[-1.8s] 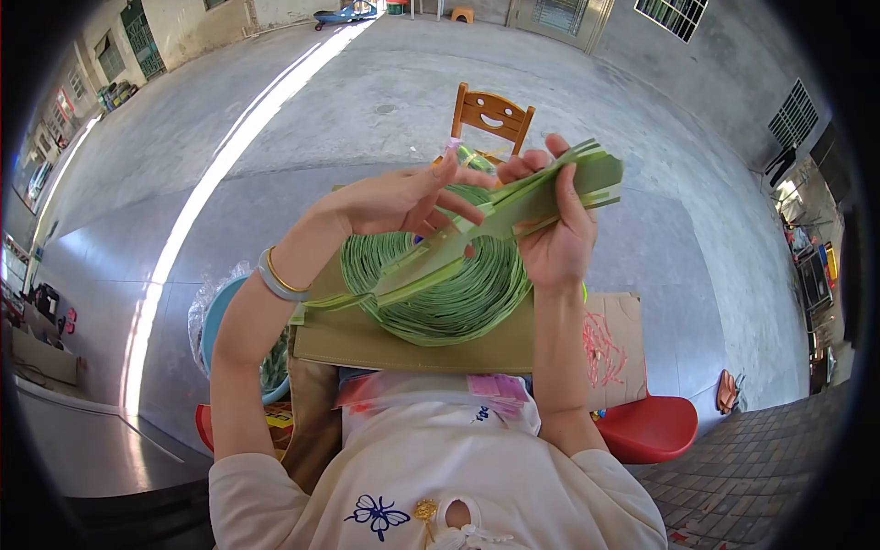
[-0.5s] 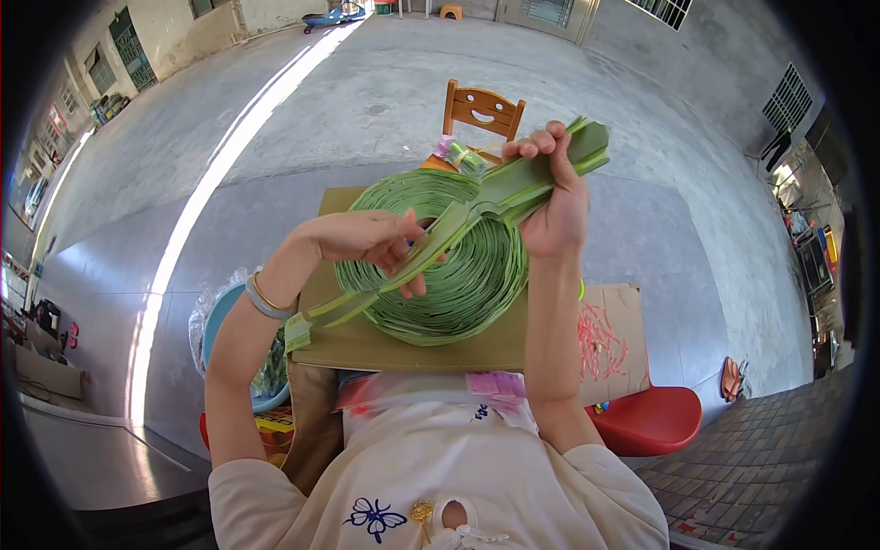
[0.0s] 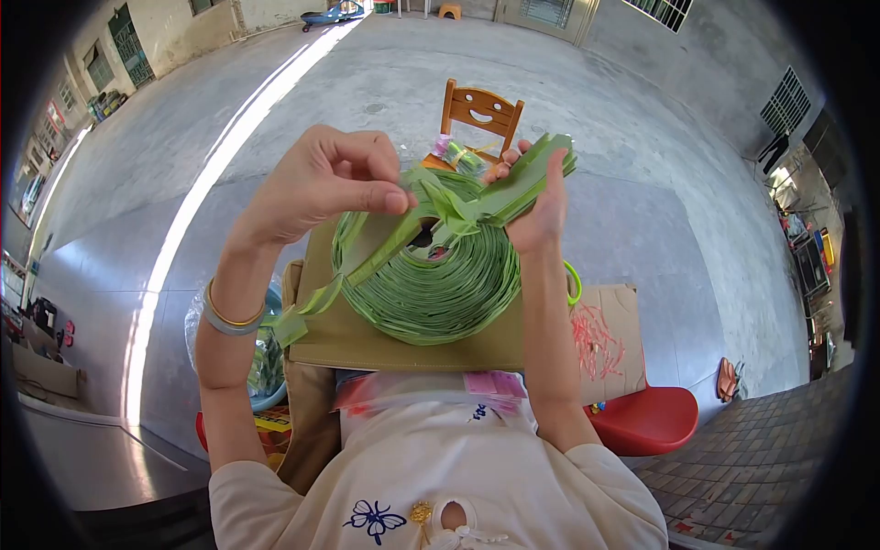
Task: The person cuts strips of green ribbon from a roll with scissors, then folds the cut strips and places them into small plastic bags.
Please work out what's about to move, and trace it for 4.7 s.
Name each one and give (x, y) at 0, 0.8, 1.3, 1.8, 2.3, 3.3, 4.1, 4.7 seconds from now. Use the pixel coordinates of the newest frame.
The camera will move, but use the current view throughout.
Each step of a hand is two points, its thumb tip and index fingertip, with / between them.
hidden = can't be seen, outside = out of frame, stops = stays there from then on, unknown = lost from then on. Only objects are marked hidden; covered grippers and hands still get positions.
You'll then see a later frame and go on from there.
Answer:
green ribbon strip: (502, 197) (554, 193) (486, 218) (442, 249) (445, 276) (444, 306) (423, 254) (440, 293)
left hand: (402, 201)/(397, 199) (406, 274)/(415, 294) (431, 272)/(436, 247) (449, 190)/(452, 180) (433, 219)/(447, 203) (433, 251)/(448, 238) (434, 226)/(434, 221) (409, 247)/(429, 231)
right hand: (567, 153)/(523, 145) (599, 150)/(593, 135) (508, 175)/(476, 174) (434, 226)/(414, 210) (425, 273)/(399, 263) (417, 281)/(399, 283) (422, 261)/(438, 219) (431, 290)/(409, 293)

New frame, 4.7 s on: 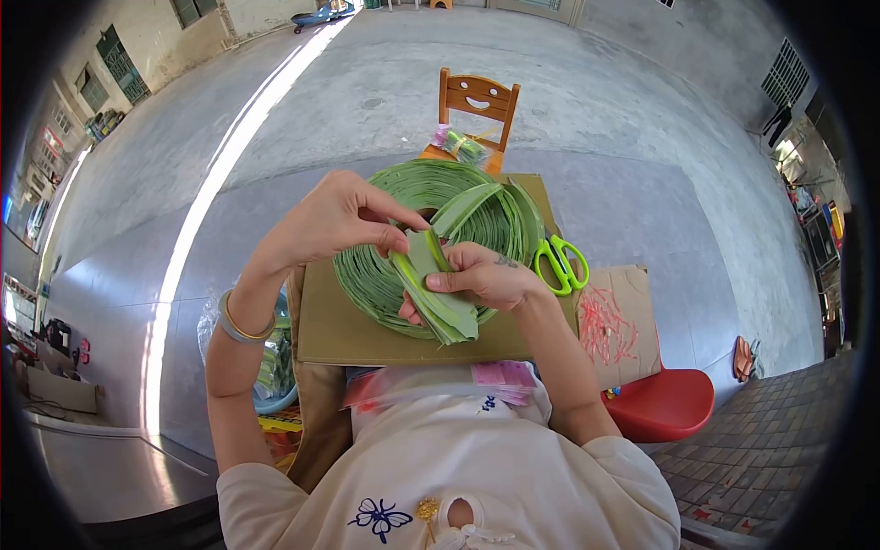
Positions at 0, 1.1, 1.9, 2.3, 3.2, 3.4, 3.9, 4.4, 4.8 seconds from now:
green ribbon strip: (436, 286) (469, 238) (490, 206) (492, 201) (486, 201) (501, 200) (529, 207) (474, 174) (446, 232)
clear plastic bag with white header: hidden hidden hidden hidden hidden (456, 379) (400, 254) (440, 202) (393, 206)
left hand: (400, 241)/(420, 223) (434, 288)/(456, 280) (447, 258)/(442, 232) (448, 247)/(452, 233) (434, 301)/(433, 285) (436, 388)/(433, 379) (383, 217)/(392, 233) (399, 252)/(417, 211) (379, 212)/(384, 185)
right hand: (427, 283)/(405, 287) (474, 210)/(435, 208) (491, 190)/(469, 184) (501, 190)/(476, 182) (485, 207)/(468, 225) (502, 203)/(483, 220) (532, 207)/(492, 197) (473, 170)/(460, 181) (444, 227)/(434, 253)

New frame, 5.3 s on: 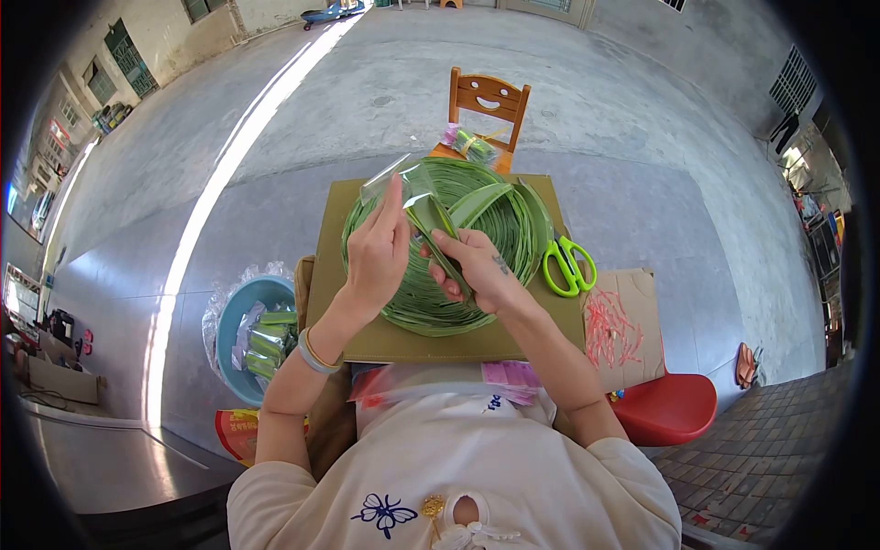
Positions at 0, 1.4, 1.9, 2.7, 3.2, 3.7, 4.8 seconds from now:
green ribbon strip: (440, 236) (425, 237) (410, 234) (393, 217) (411, 223) (419, 227) (426, 261)
clear plastic bag with white header: (401, 195) (403, 214) (401, 225) (393, 218) (410, 221) (417, 224) (427, 257)
left hand: (399, 214)/(398, 175) (419, 264)/(439, 243) (423, 266)/(432, 235) (427, 273)/(412, 227) (424, 273)/(409, 233) (435, 278)/(421, 234) (396, 321)/(404, 290)
right hand: (435, 232)/(425, 255) (443, 252)/(434, 264) (446, 274)/(435, 255) (433, 281)/(433, 262) (443, 278)/(445, 272) (457, 286)/(460, 278) (637, 311)/(641, 310)

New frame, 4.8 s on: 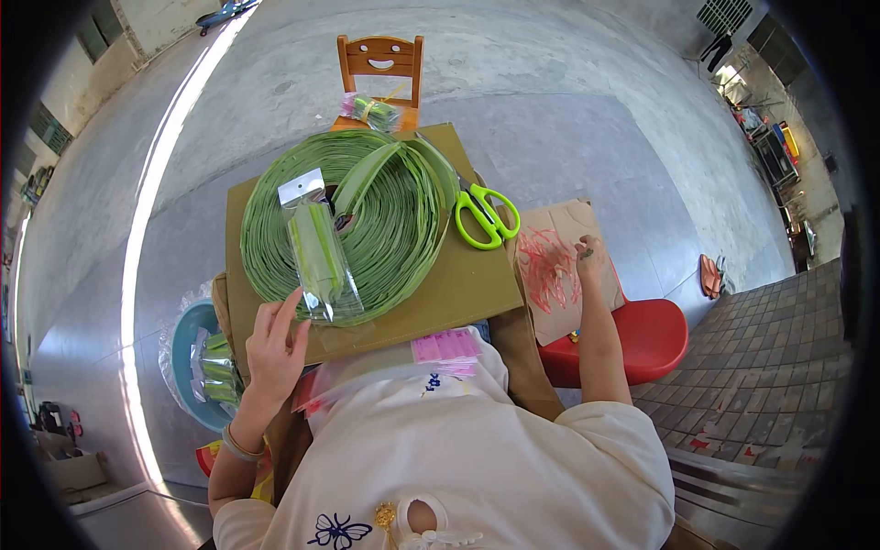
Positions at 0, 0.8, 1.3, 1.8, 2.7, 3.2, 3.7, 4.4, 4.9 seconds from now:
green ribbon strip: (316, 252) (317, 245) (319, 244) (308, 251) (334, 277) (334, 280) (337, 280) (146, 302) (220, 340)
clear plastic bag with white header: (316, 247) (318, 243) (319, 245) (312, 257) (331, 269) (329, 270) (333, 264) (140, 301) (217, 341)
left hand: (303, 323)/(299, 290) (345, 322)/(344, 294) (329, 311)/(339, 295) (322, 302)/(313, 286) (335, 331)/(332, 339) (339, 332)/(335, 343) (343, 339)/(338, 345) (163, 311)/(174, 316) (199, 340)/(207, 348)
right hand: (580, 244)/(583, 243) (592, 248)/(590, 245) (587, 264)/(587, 258) (418, 247)/(412, 218) (370, 320)/(379, 325) (376, 314)/(379, 315) (369, 307)/(388, 299) (437, 216)/(438, 209) (478, 196)/(480, 189)

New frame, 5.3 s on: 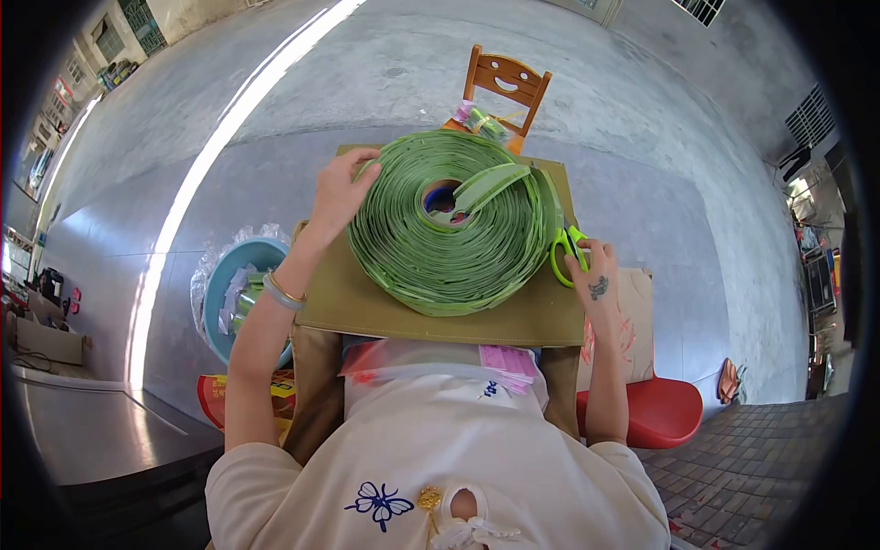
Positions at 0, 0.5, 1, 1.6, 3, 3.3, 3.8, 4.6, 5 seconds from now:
green-handled scissors: (565, 236) (564, 231) (564, 232) (564, 232) (565, 230) (588, 227) (482, 259) (451, 259) (450, 256)
green ribbon strip: hidden (497, 154) (335, 374) (280, 284) (264, 287) (293, 261) (314, 103) (362, 216) (362, 215)
left hand: (378, 166)/(376, 155) (484, 155)/(496, 153) (338, 258)/(314, 212) (302, 248)/(297, 246) (251, 288)/(251, 284) (304, 243)/(301, 236) (328, 85)/(329, 104) (368, 198)/(372, 215) (369, 199)/(372, 215)
right hand: (574, 259)/(585, 244) (569, 261)/(585, 244) (567, 260)/(584, 244) (566, 255)/(584, 245) (569, 254)/(585, 245) (591, 241)/(595, 245) (547, 269)/(460, 314) (475, 283)/(438, 304) (470, 282)/(451, 315)

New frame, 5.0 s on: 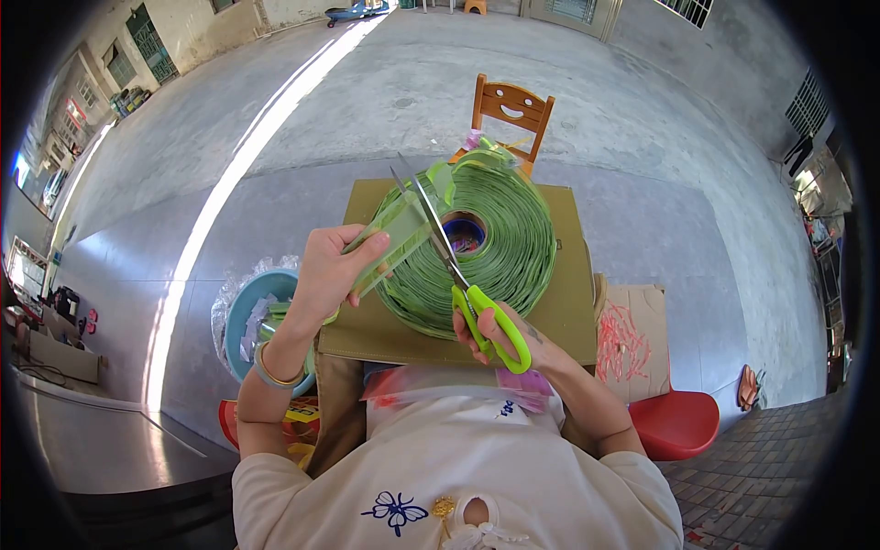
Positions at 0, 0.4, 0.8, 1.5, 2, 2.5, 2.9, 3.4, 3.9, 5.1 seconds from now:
green-handled scissors: (463, 285) (505, 256) (580, 241) (583, 252) stops
green ribbon strip: (381, 249) (372, 244) (213, 312) (515, 202) (450, 247) (457, 207) (535, 182) (480, 189) (421, 193) (432, 188)
left hand: (387, 235)/(390, 249) (367, 242)/(372, 254) (205, 293)/(203, 297) (492, 240)/(500, 225) (476, 209)/(481, 194) (448, 153)/(462, 165) (384, 295)/(395, 292) (287, 247)/(287, 250) (444, 113)/(435, 122) (272, 304)/(277, 304)
right hand: (482, 308)/(466, 339) (504, 280)/(509, 303) (583, 263)/(596, 258) (605, 127)/(598, 134) (435, 223)/(418, 221) (445, 191)/(416, 191) (610, 122)/(589, 105) (506, 147)/(481, 141) (456, 135)/(382, 152) (450, 151)/(429, 148)

